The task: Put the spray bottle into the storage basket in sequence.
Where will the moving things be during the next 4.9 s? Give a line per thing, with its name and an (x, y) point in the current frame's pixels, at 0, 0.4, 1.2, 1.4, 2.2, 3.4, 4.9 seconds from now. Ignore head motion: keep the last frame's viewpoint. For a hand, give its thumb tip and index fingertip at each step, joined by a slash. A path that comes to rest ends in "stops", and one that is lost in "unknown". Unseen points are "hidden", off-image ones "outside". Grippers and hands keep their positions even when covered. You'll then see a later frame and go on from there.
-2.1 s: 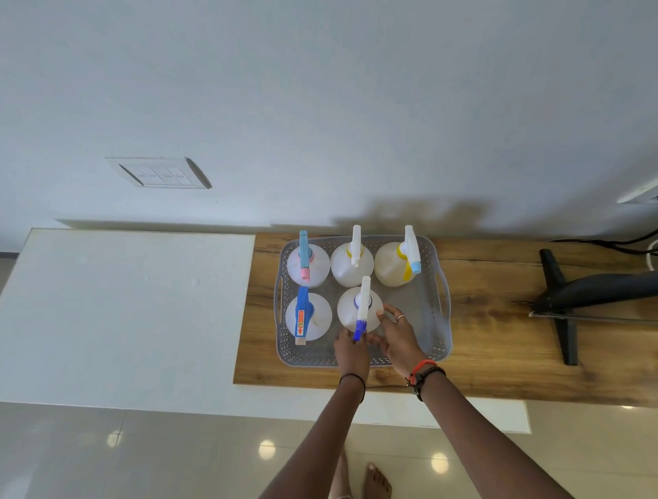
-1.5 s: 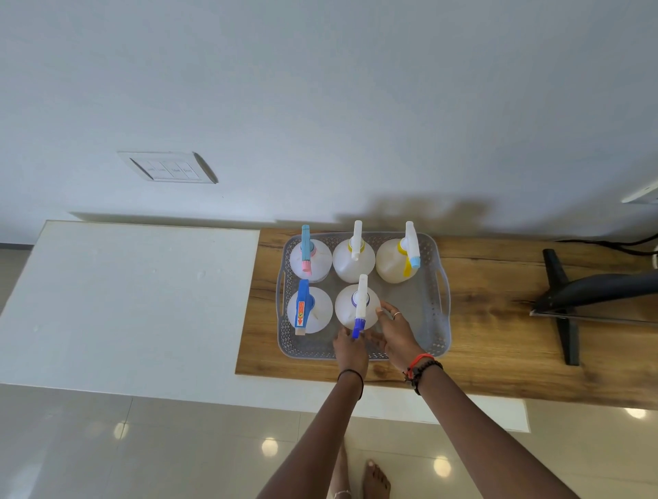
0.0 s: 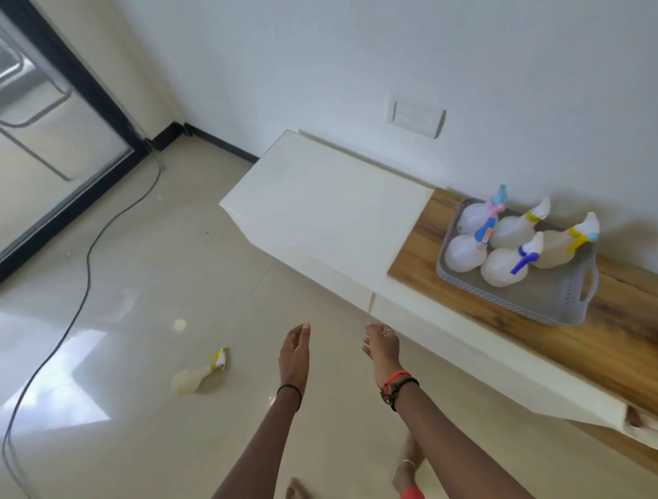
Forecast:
spray bottle with yellow nozzle: (195, 376) (195, 376) (195, 376) (195, 376) (203, 369) (208, 295) (538, 334)
left hand: (306, 327)/(309, 325) (187, 365)/(198, 366) (158, 351)/(166, 355) (165, 355)/(171, 358) (200, 387)/(191, 367) (207, 327)/(200, 284) (534, 370)/(523, 316)
right hand: (368, 330)/(369, 330) (288, 363)/(290, 360) (203, 364)/(208, 365) (203, 367)/(206, 367) (201, 379)/(201, 380) (224, 298)/(220, 296) (563, 346)/(557, 344)

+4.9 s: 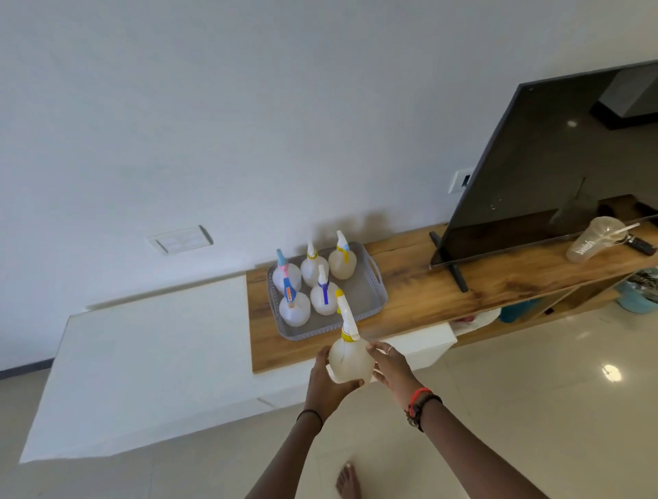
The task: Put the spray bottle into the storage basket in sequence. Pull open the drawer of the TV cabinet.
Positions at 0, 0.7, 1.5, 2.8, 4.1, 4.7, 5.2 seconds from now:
spray bottle with yellow nozzle: (351, 353) (366, 291) (359, 290) stops
left hand: (364, 382)/(336, 347) (373, 312)/(355, 286) (365, 305)/(348, 291) (359, 314)/(357, 305) (357, 315)/(346, 308) (338, 364)/(336, 357) (310, 410)/(307, 399)
right hand: (369, 347)/(367, 347) (377, 287)/(378, 288) (370, 290)/(370, 287) (366, 293)/(367, 290) (381, 295)/(377, 295) (406, 327)/(406, 324) (441, 364)/(436, 364)

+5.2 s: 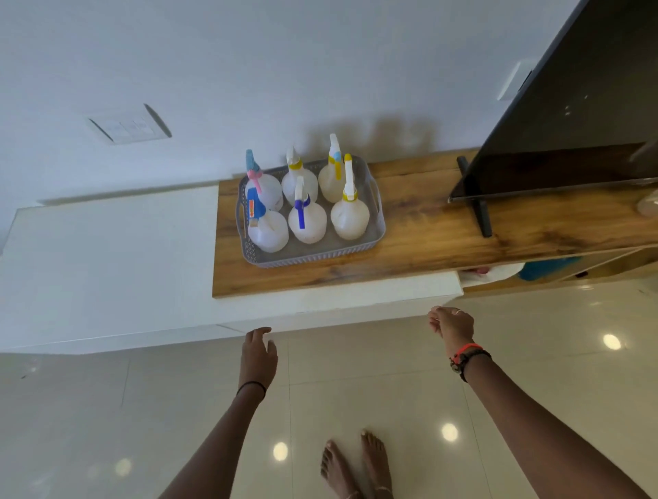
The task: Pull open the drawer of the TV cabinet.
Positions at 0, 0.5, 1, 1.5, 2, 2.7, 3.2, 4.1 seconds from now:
white cabinet drawer: (339, 314) (339, 314) (339, 314) (339, 314) (339, 314) (342, 318) (343, 317) (345, 331)
left hand: (268, 343)/(268, 331) (262, 351)/(258, 334) (259, 340)/(255, 324) (267, 337)/(266, 320) (273, 341)/(271, 323) (276, 346)/(277, 316) (270, 346)/(276, 318) (275, 365)/(282, 343)
right hand: (437, 314)/(432, 314) (446, 320)/(452, 303) (440, 312)/(449, 298) (447, 313)/(465, 297) (456, 319)/(462, 296) (407, 329)/(405, 311) (374, 334)/(364, 311) (373, 361)/(358, 339)

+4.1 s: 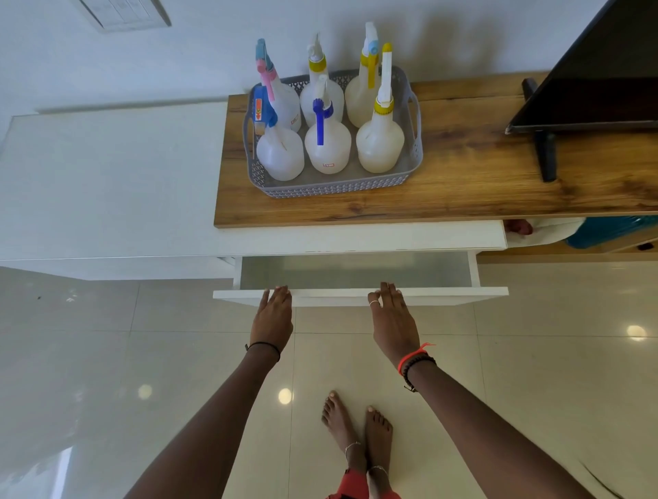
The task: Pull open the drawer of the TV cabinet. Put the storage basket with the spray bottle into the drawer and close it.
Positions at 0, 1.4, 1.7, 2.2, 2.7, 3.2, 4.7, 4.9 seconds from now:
white cabinet drawer: (360, 281) (364, 325) (366, 331) (361, 328) (359, 337) stops
left hand: (279, 306)/(289, 284) (266, 416)/(290, 395) (267, 437)/(291, 413) (262, 449)/(282, 409) (235, 340)/(246, 316) (222, 217)/(225, 206) (255, 142)/(257, 142) (254, 151)/(255, 150)
right hand: (389, 313)/(374, 289) (386, 415)/(377, 392) (389, 436)/(378, 413) (398, 437)/(389, 404) (433, 308)/(429, 288) (456, 178)/(454, 172) (420, 143)/(418, 141) (421, 152)/(420, 148)

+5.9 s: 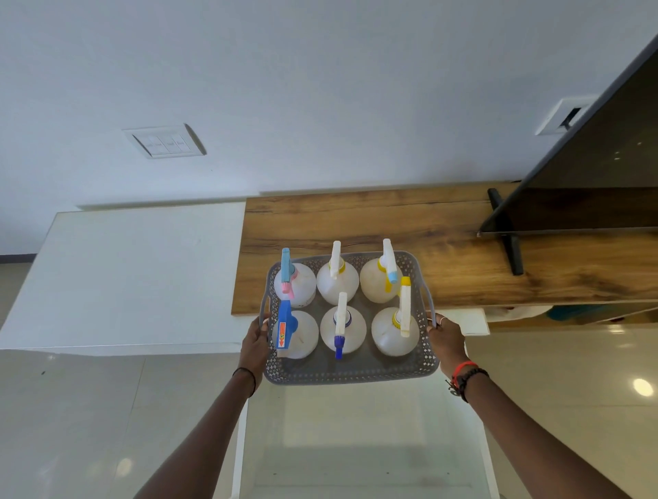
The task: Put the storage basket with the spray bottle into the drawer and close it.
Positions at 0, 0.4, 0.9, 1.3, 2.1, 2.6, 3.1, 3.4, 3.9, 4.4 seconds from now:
grey plastic storage basket: (347, 319) (346, 370) (349, 441) (363, 481) (366, 451) (364, 432) (358, 420) (357, 418) (365, 434) (365, 434)
left hand: (267, 325)/(270, 318) (262, 362)/(268, 354) (258, 406)/(264, 399) (268, 433)/(273, 427) (291, 422)/(294, 418) (298, 415)/(301, 413) (297, 409)/(300, 406) (297, 409)/(299, 405) (290, 423)/(281, 410) (291, 477)/(296, 475)
right hand: (433, 329)/(428, 322) (438, 369)/(431, 355) (443, 422)/(436, 404) (446, 447)/(440, 430) (431, 430)/(429, 417) (424, 420)/(423, 410) (416, 415)/(416, 405) (414, 411)/(415, 402) (432, 426)/(430, 414) (436, 465)/(426, 456)

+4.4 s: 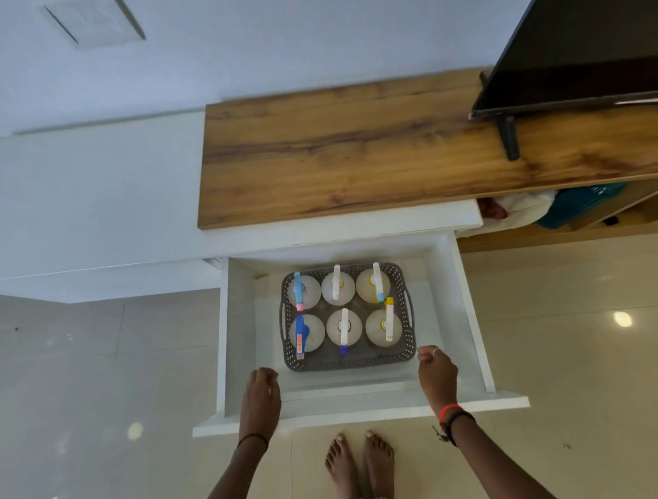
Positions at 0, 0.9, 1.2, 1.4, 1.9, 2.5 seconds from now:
white cabinet drawer: (352, 336) (349, 330) (348, 316) (346, 307) (342, 285) (340, 265)
left hand: (277, 385)/(282, 383) (318, 409)/(318, 391) (317, 382)/(293, 377) (314, 364)/(294, 379) (283, 317)/(303, 326) (264, 274)/(299, 283)
right hand: (428, 361)/(418, 355) (399, 422)/(399, 402) (392, 370)/(403, 376) (396, 356)/(398, 366) (389, 323)/(384, 316) (398, 272)/(397, 264)

